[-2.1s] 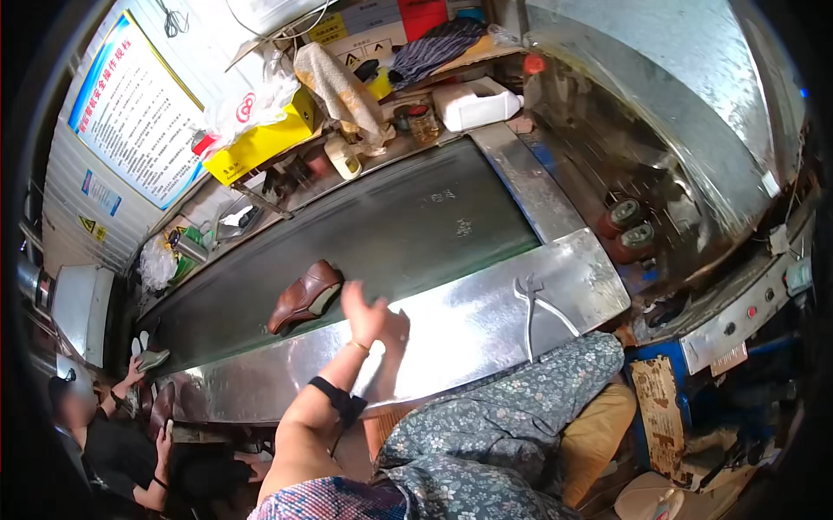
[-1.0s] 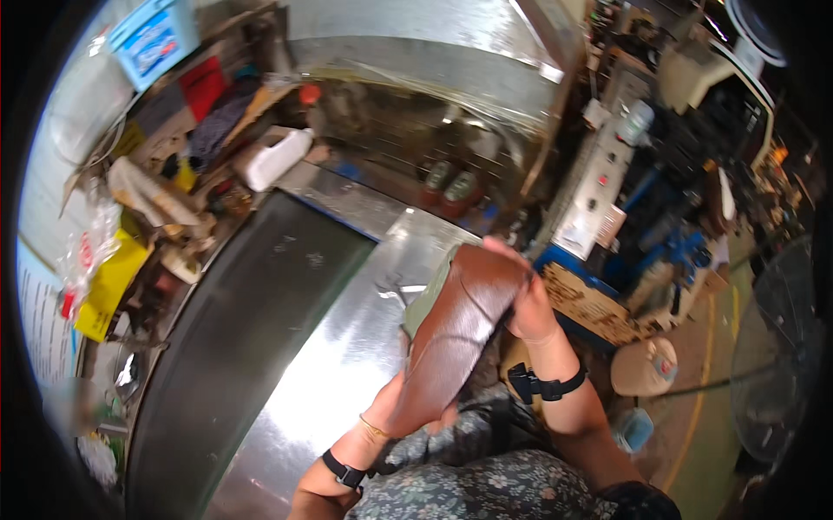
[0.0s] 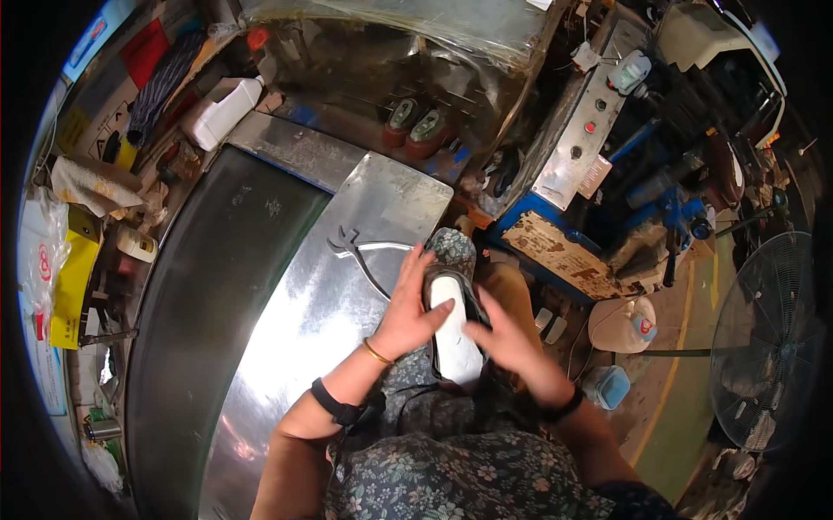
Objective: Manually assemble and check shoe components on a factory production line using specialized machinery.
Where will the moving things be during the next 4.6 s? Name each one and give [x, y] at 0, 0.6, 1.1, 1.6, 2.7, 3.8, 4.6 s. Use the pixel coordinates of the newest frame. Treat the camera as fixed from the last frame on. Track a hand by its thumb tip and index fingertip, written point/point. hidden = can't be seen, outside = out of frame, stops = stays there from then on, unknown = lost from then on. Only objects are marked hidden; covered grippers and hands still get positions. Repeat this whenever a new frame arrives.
brown leather shoe on green last: [456, 330] [446, 339] [458, 343] [440, 331] [385, 301] [334, 294] [317, 278]
brown leather shoe on green last: [722, 172] [722, 172] [722, 172] [722, 172] [722, 172] [477, 311] [376, 128]
left hand: [450, 302]/[432, 254] [442, 301]/[434, 275] [446, 303]/[440, 276] [403, 276]/[415, 278] [375, 321]/[378, 296] [415, 249]/[444, 241] [325, 279]/[286, 263]
right hand: [467, 321]/[469, 294] [452, 320]/[457, 319] [481, 339]/[470, 345] [441, 327]/[457, 305] [462, 282]/[444, 264] [489, 363]/[530, 288] [372, 142]/[384, 128]

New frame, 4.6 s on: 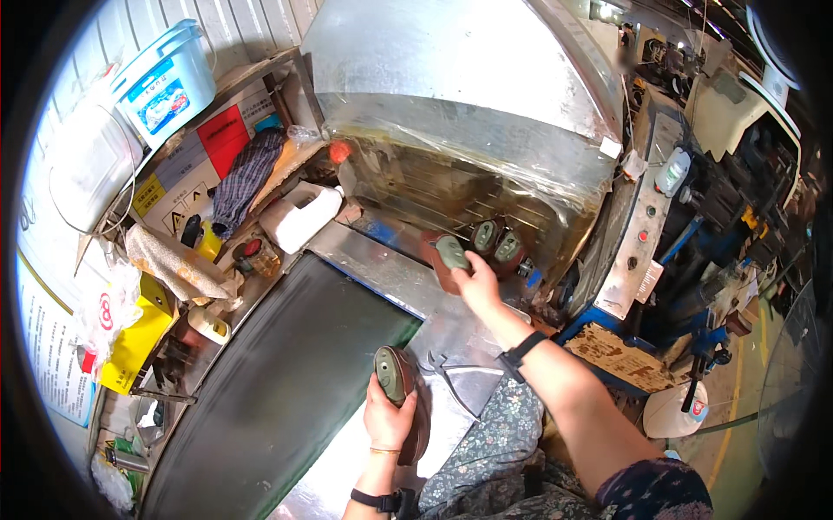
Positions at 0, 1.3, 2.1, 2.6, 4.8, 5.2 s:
brown leather shoe on green last: [402, 400] [740, 255] [735, 226] hidden [758, 267] [753, 266]
brown leather shoe on green last: [446, 260] [441, 228] stops
left hand: [405, 399]/[367, 382] [481, 460]/[481, 449] outside unknown
right hand: [445, 277]/[454, 261] [726, 286]/[736, 259] [731, 245]/[739, 227] [704, 245]/[709, 218] [725, 296]/[722, 288] [743, 259]/[749, 249]

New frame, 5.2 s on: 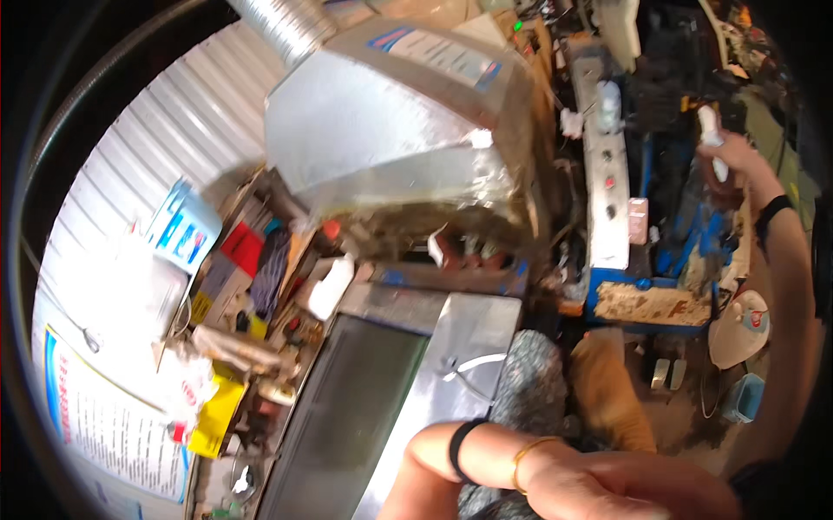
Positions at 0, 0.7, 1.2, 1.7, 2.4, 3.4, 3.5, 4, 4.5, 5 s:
brown leather shoe on green last: [712, 146] [532, 338] [487, 429] [388, 275] [380, 269] [380, 269] [380, 269] [380, 269] [380, 269] hidden
brown leather shoe on green last: [444, 248] [444, 248] [444, 248] [444, 248] [426, 248] [389, 272] stops
right hand: [697, 145]/[703, 131] [566, 403]/[583, 329] [515, 391]/[509, 398] [386, 273]/[400, 261] [439, 264]/[444, 233] [513, 389]/[509, 382] [532, 402]/[531, 395] [570, 404]/[571, 397] [592, 389]/[589, 383] [579, 374]/[577, 370]

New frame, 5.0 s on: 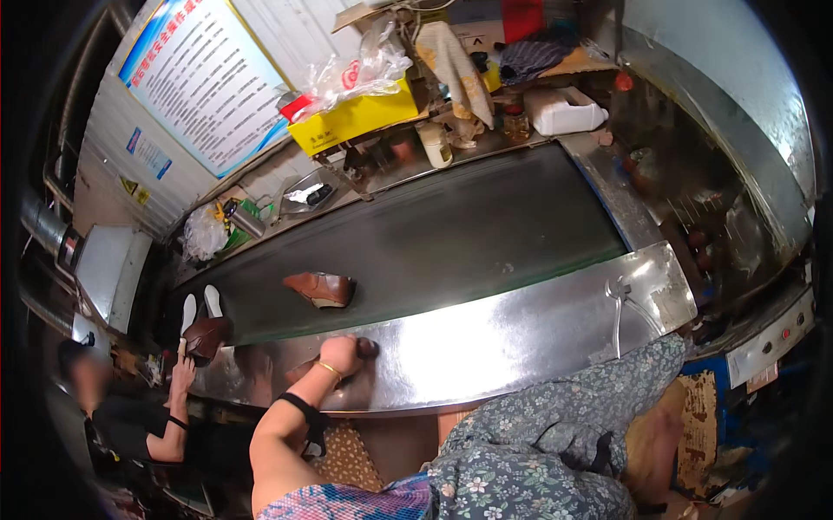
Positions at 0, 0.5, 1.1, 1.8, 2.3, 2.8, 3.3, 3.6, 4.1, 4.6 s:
brown leather shoe on green last: [331, 364] [707, 404] [672, 409] [645, 407] [651, 405] [652, 407] [646, 380] [650, 384] [657, 390] [701, 402]
left hand: [360, 356]/[351, 347] [595, 425]/[635, 432] [652, 388]/[668, 347] [649, 376]/[655, 354] [650, 369]/[651, 353] [657, 368]/[657, 352] [640, 336]/[621, 337] [620, 375]/[617, 361] [638, 310]/[652, 334] [658, 391]/[670, 340]
right hand: [658, 417]/[658, 413] [714, 333]/[711, 321] [671, 373]/[678, 356] [655, 388]/[630, 387] [652, 379]/[637, 383] [630, 402]/[650, 391] [636, 368]/[654, 366] [641, 383]/[664, 376] [656, 376]/[657, 357] [674, 412]/[689, 384]

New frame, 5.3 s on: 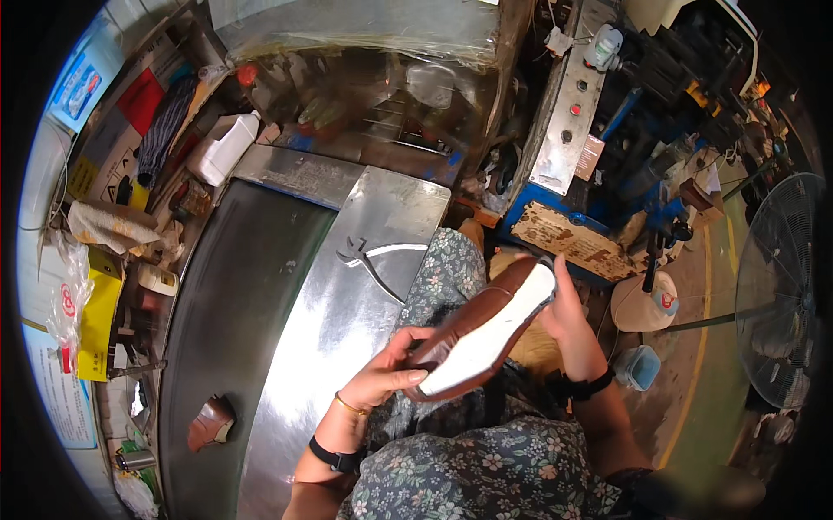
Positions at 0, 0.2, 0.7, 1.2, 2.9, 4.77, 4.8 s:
brown leather shoe on green last: [482, 329] [467, 329] [477, 291] [714, 139] hidden [718, 129] [718, 129]
brown leather shoe on green last: [211, 424] [211, 424] hidden hidden [212, 386] [469, 327] [467, 323]
left hand: [424, 370]/[439, 332] [422, 276]/[447, 271] [404, 280]/[417, 268] [458, 342]/[462, 329] [209, 385]/[217, 400] [448, 295]/[438, 254] [448, 293]/[438, 254]
right hand: [564, 254]/[523, 255] [500, 248]/[482, 248] [491, 322]/[482, 280] [700, 167]/[714, 142] [630, 234]/[633, 220] [459, 294]/[458, 274] [465, 301]/[465, 280]

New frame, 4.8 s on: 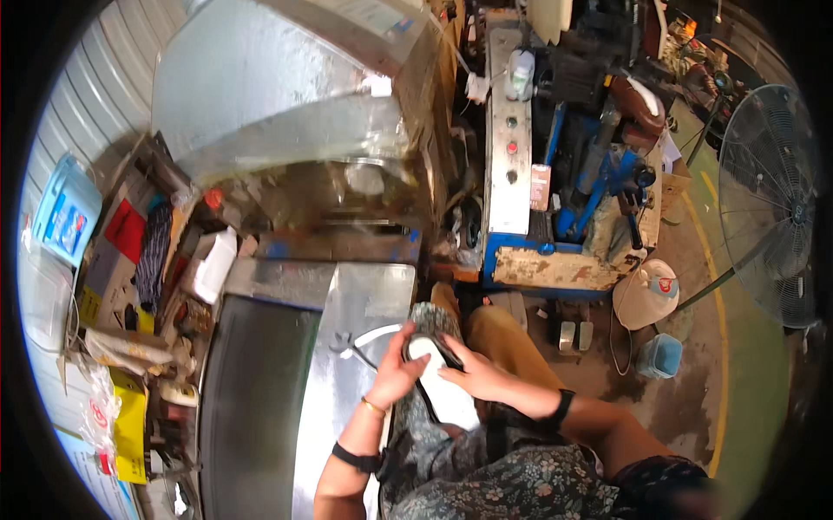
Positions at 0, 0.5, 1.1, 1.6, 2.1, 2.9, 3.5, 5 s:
brown leather shoe on green last: [639, 103] [639, 103] [639, 103] [639, 103] [639, 103] [623, 135] [438, 432] [305, 213]
brown leather shoe on green last: [442, 383] [442, 395] [438, 391] [424, 386] [424, 378] [327, 412] [327, 412] [649, 117]
left hand: [429, 360]/[413, 328] [428, 367]/[420, 346] [422, 358]/[419, 339] [397, 352]/[391, 366] [441, 411]/[411, 383] [418, 406]/[407, 385] [446, 426]/[433, 401] [434, 425]/[432, 408]
right hand: [444, 363]/[441, 344] [445, 372]/[453, 377] [445, 392]/[445, 366] [423, 384]/[448, 353] [434, 369]/[436, 348] [613, 192]/[637, 153] [461, 421]/[440, 400] [638, 140]/[646, 110]

